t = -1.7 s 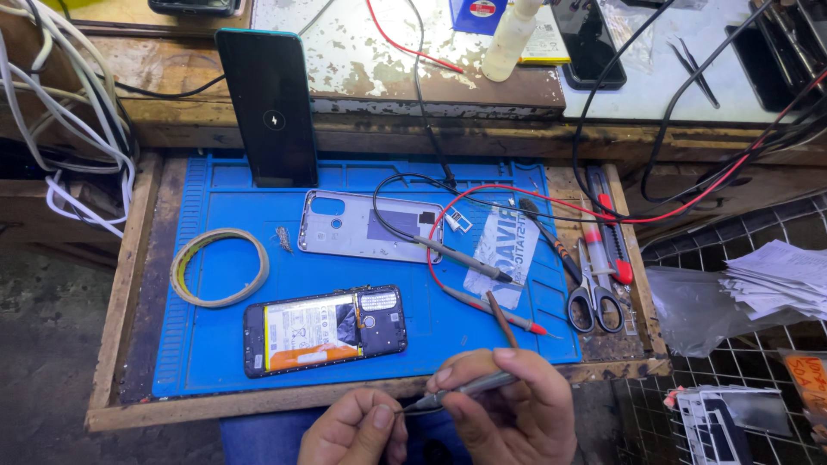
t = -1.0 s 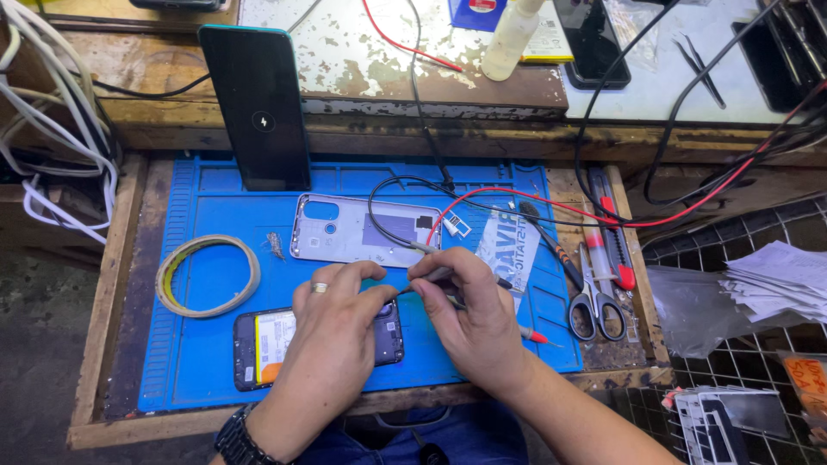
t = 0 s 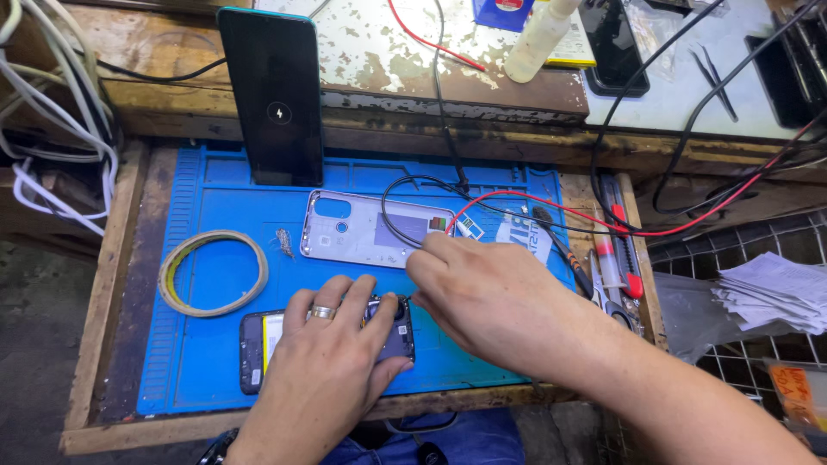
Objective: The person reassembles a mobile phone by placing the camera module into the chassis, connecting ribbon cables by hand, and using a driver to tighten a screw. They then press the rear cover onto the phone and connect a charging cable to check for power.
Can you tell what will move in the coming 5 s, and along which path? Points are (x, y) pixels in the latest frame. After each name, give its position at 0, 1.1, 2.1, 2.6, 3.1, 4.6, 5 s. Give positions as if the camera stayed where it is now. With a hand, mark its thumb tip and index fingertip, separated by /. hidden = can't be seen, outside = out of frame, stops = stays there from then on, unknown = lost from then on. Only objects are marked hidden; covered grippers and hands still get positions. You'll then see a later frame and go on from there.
silver precision screwdriver: hidden hidden hidden (473, 262) (513, 264) (465, 299) (451, 311)
left hand: (407, 367)/(391, 300) (401, 371)/(387, 292) (403, 372)/(387, 293) (401, 366)/(386, 298) (370, 250)/(373, 258) (367, 335)/(366, 340) (366, 341)/(367, 348)
right hand: (421, 305)/(438, 290) (425, 311)/(425, 298) (416, 302)/(440, 289) (454, 275)/(452, 256) (506, 271)/(520, 255) (449, 318)/(495, 261) (437, 332)/(474, 274)

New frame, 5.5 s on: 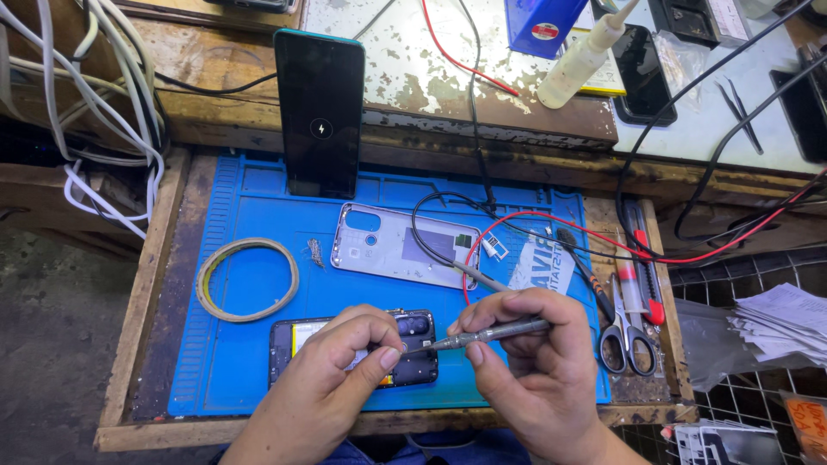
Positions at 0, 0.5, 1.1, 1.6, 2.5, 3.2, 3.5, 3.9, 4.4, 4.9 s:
silver precision screwdriver: (483, 335) (480, 328) (436, 299) (416, 312) hidden hidden hidden hidden hidden hidden
left hand: (397, 357)/(395, 364) (398, 354)/(393, 350) (374, 332)/(394, 315) (370, 341)/(393, 315) (376, 378)/(369, 329) (381, 385)/(365, 326) stops
right hand: (469, 353)/(509, 301) (466, 349)/(496, 294) (420, 317)/(429, 278) (414, 329)/(412, 304) (423, 332)/(432, 325) (404, 338)/(402, 316) (408, 324)/(406, 314) (410, 334)/(412, 321) (416, 329)/(425, 317) (413, 335)/(417, 322)

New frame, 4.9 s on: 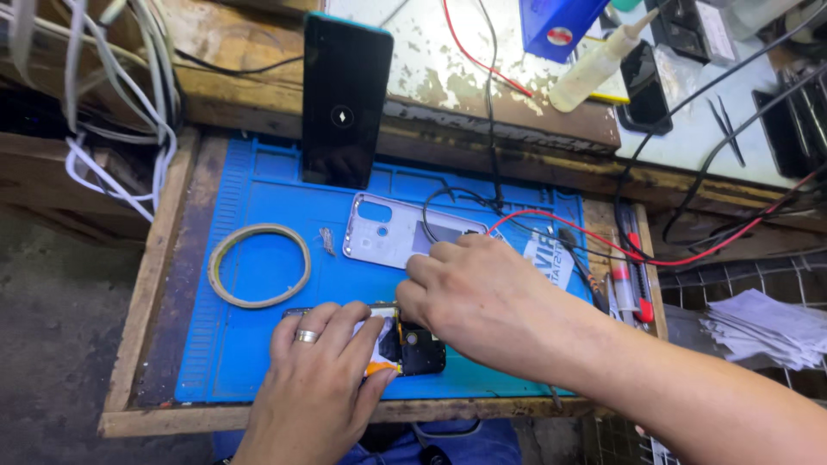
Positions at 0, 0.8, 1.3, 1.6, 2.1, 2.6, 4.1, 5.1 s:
silver precision screwdriver: hidden hidden (562, 300) (556, 314) (553, 329) (531, 320) (501, 341) (480, 334)
left hand: (391, 374)/(376, 315) (393, 377)/(378, 319) (364, 264)/(367, 247) (413, 251)/(406, 258) (409, 255)/(399, 260) (403, 324)/(401, 315) (412, 389)/(400, 379) (435, 345)/(436, 331)
right hand: (430, 318)/(434, 306) (416, 313)/(440, 299) (563, 313)/(573, 297) (562, 327)/(570, 312) (552, 340)/(563, 326) (515, 334)/(560, 297) (487, 362)/(527, 300) (470, 344)/(495, 312)

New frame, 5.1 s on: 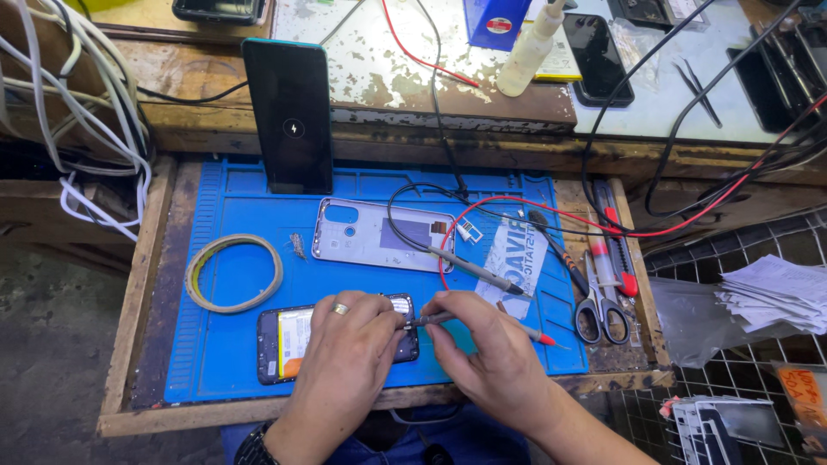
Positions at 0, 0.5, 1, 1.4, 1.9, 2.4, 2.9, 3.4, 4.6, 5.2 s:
silver precision screwdriver: (437, 319) (436, 319) (415, 318) (428, 320) (432, 320) (435, 322) (440, 320) (431, 325) hidden hidden
left hand: (402, 336)/(402, 323) (403, 338)/(405, 317) (373, 363)/(366, 331) (377, 372)/(372, 340) (382, 371)/(375, 337) (387, 373)/(381, 334) (399, 372)/(393, 325) (401, 373)/(395, 327) (367, 374)/(340, 320) (368, 374)/(341, 320)
right hand: (433, 332)/(444, 295) (432, 333)/(441, 300) (422, 333)/(417, 305) (429, 331)/(435, 306) (433, 332)/(443, 308) (435, 333)/(444, 310) (443, 333)/(454, 308) (438, 337)/(449, 316) (418, 330)/(438, 317) (412, 328)/(438, 312)

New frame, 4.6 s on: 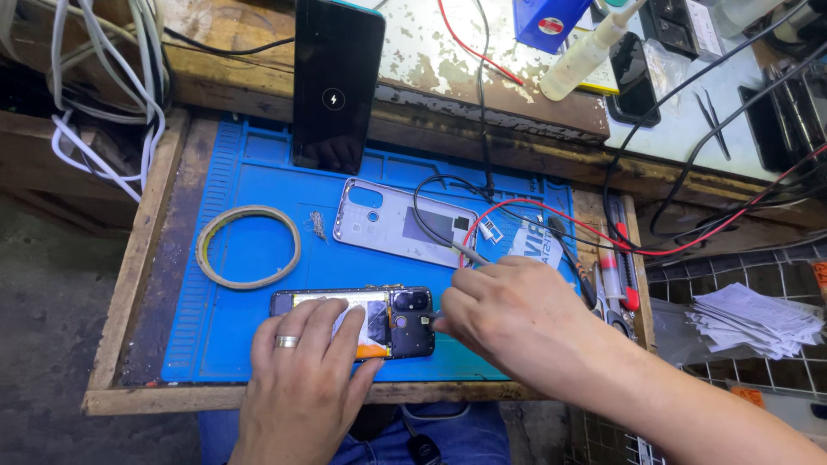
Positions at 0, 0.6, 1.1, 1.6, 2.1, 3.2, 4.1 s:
silver precision screwdriver: hidden hidden hidden hidden (524, 288) (509, 309) (477, 312)
left hand: (379, 370)/(358, 312) (380, 370)/(359, 312) (381, 366)/(357, 307) (379, 366)/(357, 309) (387, 277)/(393, 262) (397, 297)/(388, 294) (391, 333)/(395, 338)
right hand: (443, 331)/(467, 320) (439, 329)/(468, 315) (450, 329)/(463, 315) (460, 327)/(465, 320) (530, 302)/(535, 285) (495, 319)/(529, 284) (470, 332)/(513, 280)

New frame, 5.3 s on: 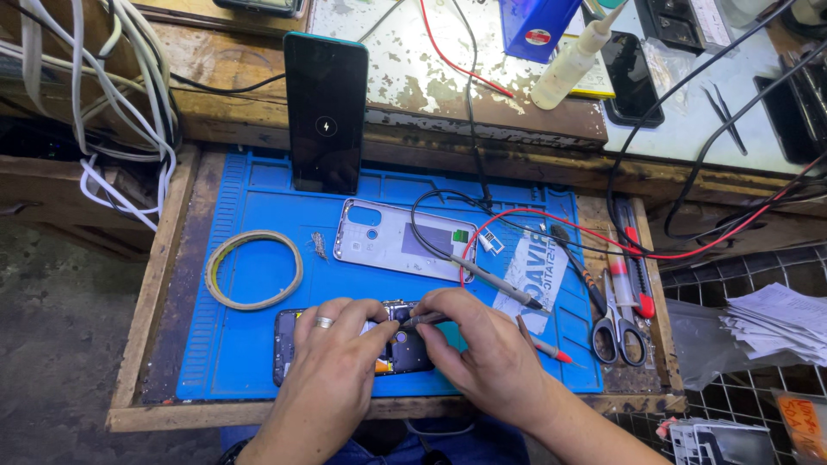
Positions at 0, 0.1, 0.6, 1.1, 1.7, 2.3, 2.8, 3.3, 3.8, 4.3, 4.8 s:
silver precision screwdriver: (428, 318) (424, 320) hidden hidden hidden hidden hidden (613, 303) (609, 317) (510, 341) (488, 351)
left hand: (372, 354)/(393, 324) (370, 354)/(392, 321) (371, 374)/(359, 328) (369, 378)/(358, 330) (369, 379)/(356, 329) (370, 382)/(356, 333) (367, 381)/(355, 334) (374, 261)/(375, 253) (406, 227)/(398, 238) (405, 360)/(403, 363) (403, 378)/(402, 377)
right hand: (423, 332)/(427, 304) (418, 333)/(420, 307) (395, 337)/(422, 325) (397, 336)/(423, 319) (395, 337)/(417, 317) (409, 342)/(424, 328) (414, 334)/(421, 322) (598, 310)/(609, 295) (594, 323)/(612, 311) (496, 359)/(543, 309) (475, 371)/(516, 317)

